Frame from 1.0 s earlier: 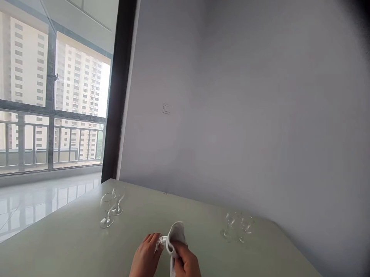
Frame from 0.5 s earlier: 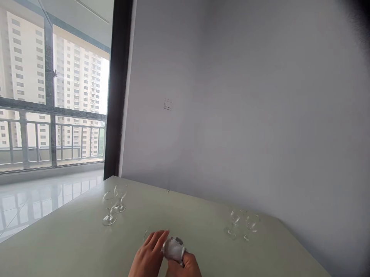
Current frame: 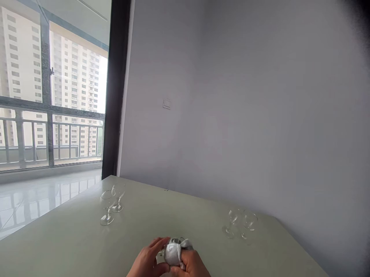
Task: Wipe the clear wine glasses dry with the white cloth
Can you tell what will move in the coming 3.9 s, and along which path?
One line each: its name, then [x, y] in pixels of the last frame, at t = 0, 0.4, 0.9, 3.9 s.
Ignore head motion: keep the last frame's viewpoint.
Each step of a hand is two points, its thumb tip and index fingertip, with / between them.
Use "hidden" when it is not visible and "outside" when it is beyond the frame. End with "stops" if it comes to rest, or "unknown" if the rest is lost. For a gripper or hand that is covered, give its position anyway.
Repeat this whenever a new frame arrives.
clear wine glass: [166, 253] [167, 256] [168, 253] [167, 240]
left hand: [171, 267]/[173, 242] [165, 264]/[162, 266] [168, 263]/[166, 259] [167, 261]/[170, 250]
right hand: [174, 272]/[171, 270] [176, 276]/[174, 259] [178, 271]/[176, 254] [174, 242]/[169, 258]

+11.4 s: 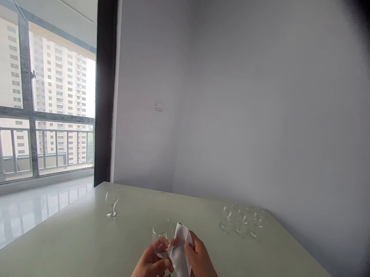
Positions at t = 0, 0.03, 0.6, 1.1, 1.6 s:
white cloth: hidden hidden [175, 244] [183, 260] [175, 252]
clear wine glass: [163, 242] [164, 242] [163, 249] stops
left hand: [171, 261]/[168, 250] [170, 258]/[168, 249] [159, 249]/[164, 238] [161, 252]/[167, 240] [157, 250]/[165, 238]

